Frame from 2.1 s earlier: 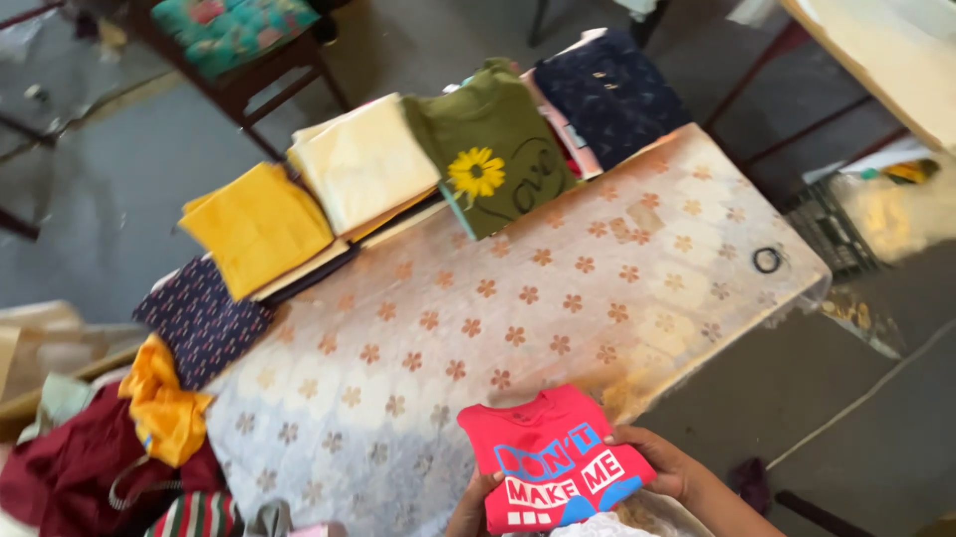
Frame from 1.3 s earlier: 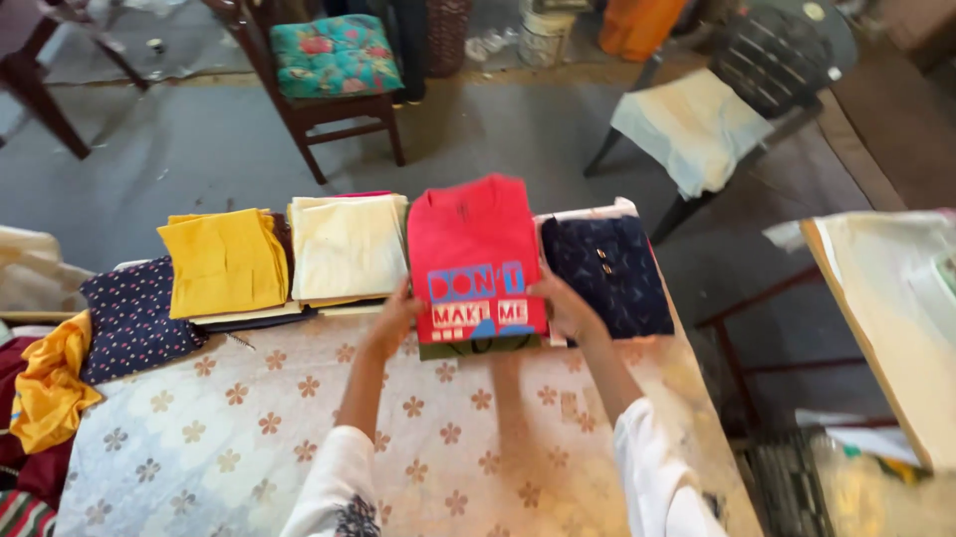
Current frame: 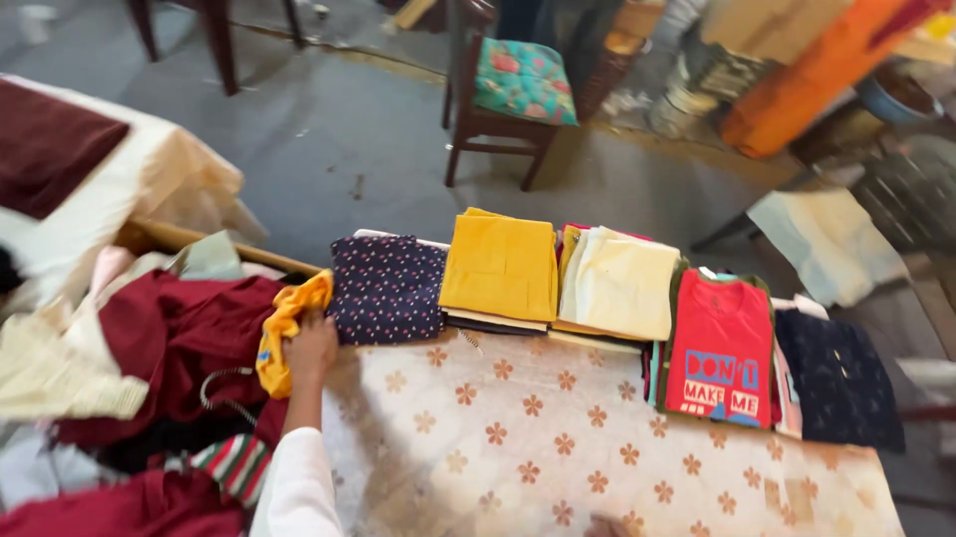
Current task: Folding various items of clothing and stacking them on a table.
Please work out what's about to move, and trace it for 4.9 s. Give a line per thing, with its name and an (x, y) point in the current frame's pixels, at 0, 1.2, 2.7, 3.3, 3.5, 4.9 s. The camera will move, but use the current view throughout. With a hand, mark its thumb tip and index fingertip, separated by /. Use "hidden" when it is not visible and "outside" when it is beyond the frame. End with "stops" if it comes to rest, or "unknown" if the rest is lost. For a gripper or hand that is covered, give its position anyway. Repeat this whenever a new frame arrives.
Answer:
yellow printed T-shirt: (288, 328) (301, 312) (658, 525) outside outside (578, 422)
left hand: (332, 320)/(321, 307) (374, 235)/(361, 226) outside outside outside (467, 481)/(467, 464)
right hand: (596, 524)/(592, 505) (434, 331)/(436, 337) outside outside outside (722, 492)/(726, 477)

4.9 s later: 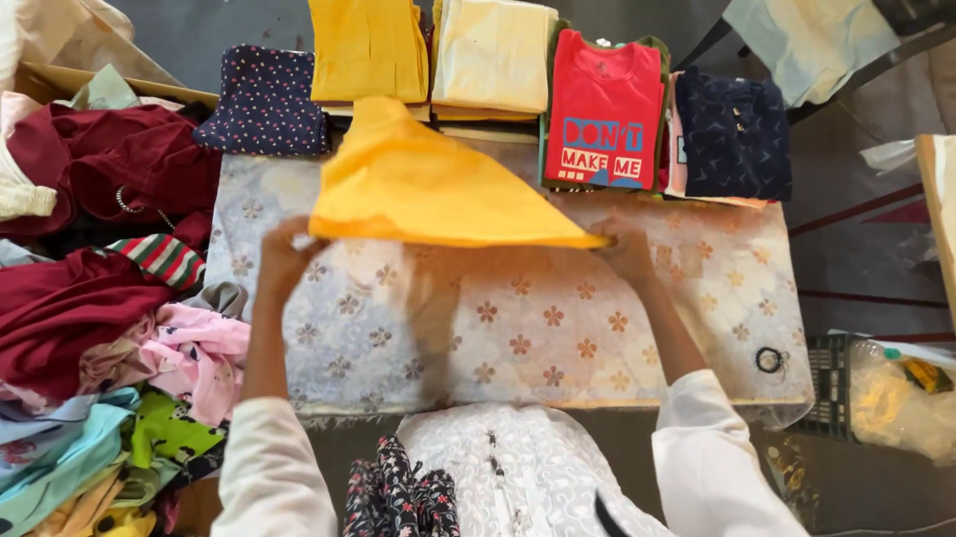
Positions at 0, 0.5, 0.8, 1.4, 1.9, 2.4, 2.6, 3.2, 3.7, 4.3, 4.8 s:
yellow printed T-shirt: (433, 186) (438, 302) (436, 306) (442, 294) (453, 279) (444, 270) (447, 270) (455, 256) (453, 265) stops
left hand: (329, 241)/(326, 226) (311, 378)/(326, 367) (332, 255)/(315, 246) (363, 212)/(356, 211) (345, 199)/(330, 179) (348, 375)/(344, 339) (353, 370)/(348, 345) (355, 303)/(338, 276) (341, 237)/(332, 218) (364, 206)/(362, 192) (345, 243)/(353, 237)
right hand: (591, 249)/(592, 233) (552, 371)/(552, 361) (550, 244)/(552, 228) (546, 233)/(552, 227) (552, 222)/(559, 202) (554, 342)/(557, 311) (557, 367)/(551, 348) (560, 311)/(566, 296) (563, 269)/(562, 249) (545, 229)/(544, 221) (553, 252)/(550, 249)

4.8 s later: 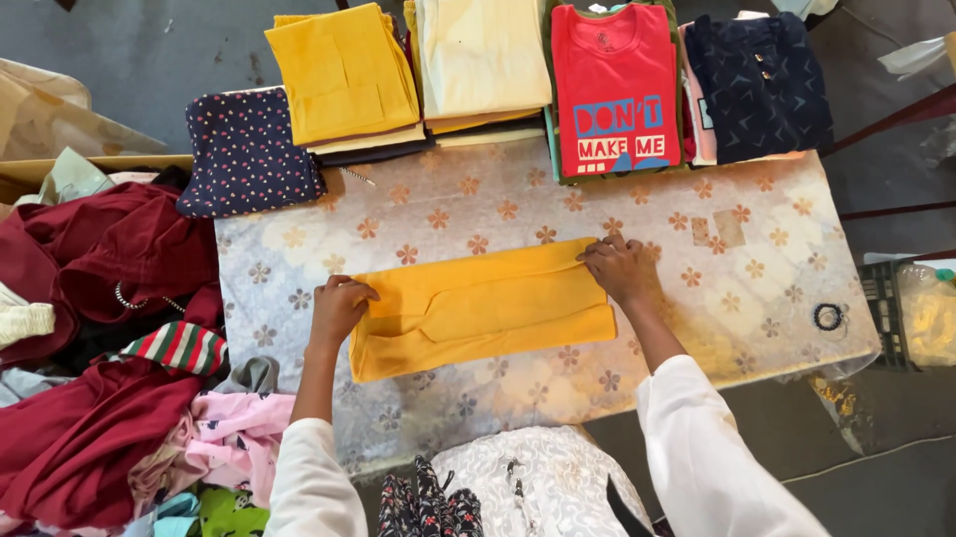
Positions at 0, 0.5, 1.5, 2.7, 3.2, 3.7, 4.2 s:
left hand: (365, 304)/(374, 296) (446, 290)/(439, 260) (370, 324)/(350, 301) (361, 361)/(383, 342) (453, 373)/(447, 342) (459, 374)/(448, 343) (477, 373)/(474, 355)
right hand: (585, 264)/(581, 262) (493, 291)/(494, 259) (591, 288)/(606, 259) (600, 311)/(600, 309) (486, 386)/(484, 347) (497, 387)/(499, 349) (633, 345)/(636, 328)

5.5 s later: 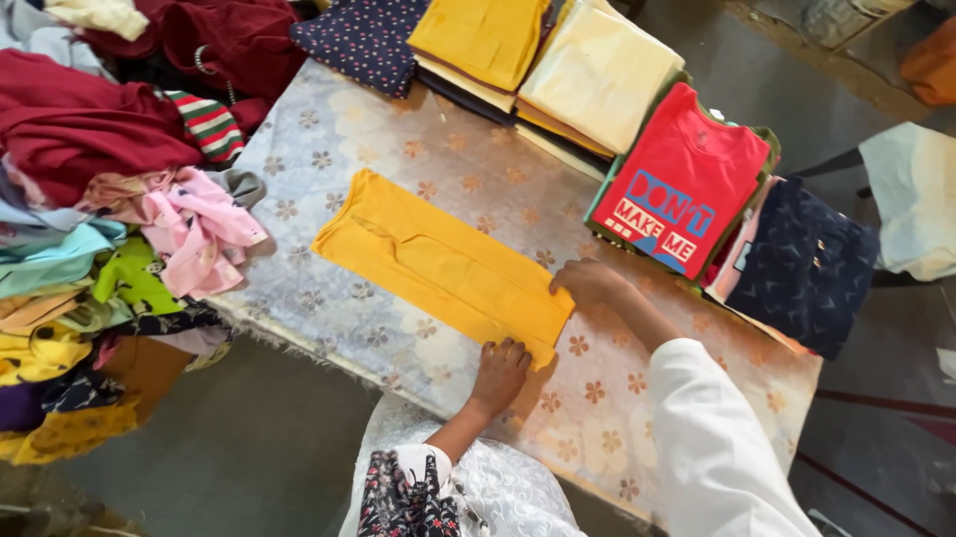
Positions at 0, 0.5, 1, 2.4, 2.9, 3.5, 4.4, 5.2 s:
yellow printed T-shirt: (444, 265) (438, 269) (410, 247) (411, 227) (422, 214) (461, 220) (565, 323) (606, 311)
left hand: (522, 370)/(524, 358) (517, 360)/(524, 345) (394, 283)/(397, 278) (340, 229)/(331, 222) (379, 260)/(386, 253) (473, 240)/(484, 242) (530, 282)/(533, 273) (598, 298)/(601, 281)
right hand: (566, 292)/(553, 292) (555, 298)/(548, 290) (453, 220)/(458, 220) (414, 176)/(414, 159) (479, 269)/(478, 258) (495, 254)/(499, 218) (615, 317)/(610, 300) (653, 324)/(654, 305)

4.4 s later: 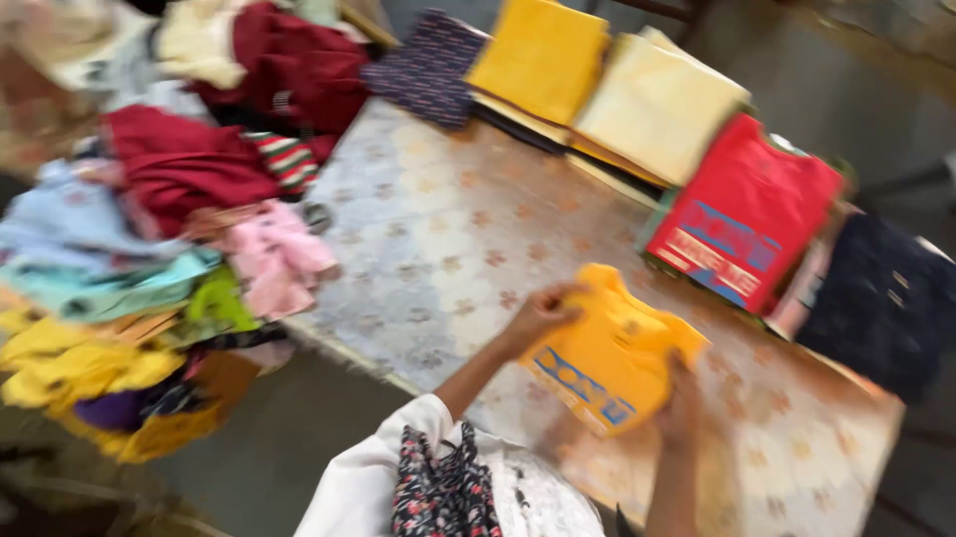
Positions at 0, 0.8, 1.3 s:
yellow printed T-shirt: (609, 351) (652, 340) (731, 219)
left hand: (575, 311)/(578, 301) (644, 329)/(648, 311) (583, 275)/(573, 250)
right hand: (661, 348)/(657, 330) (703, 356)/(704, 335) (733, 313)/(759, 301)

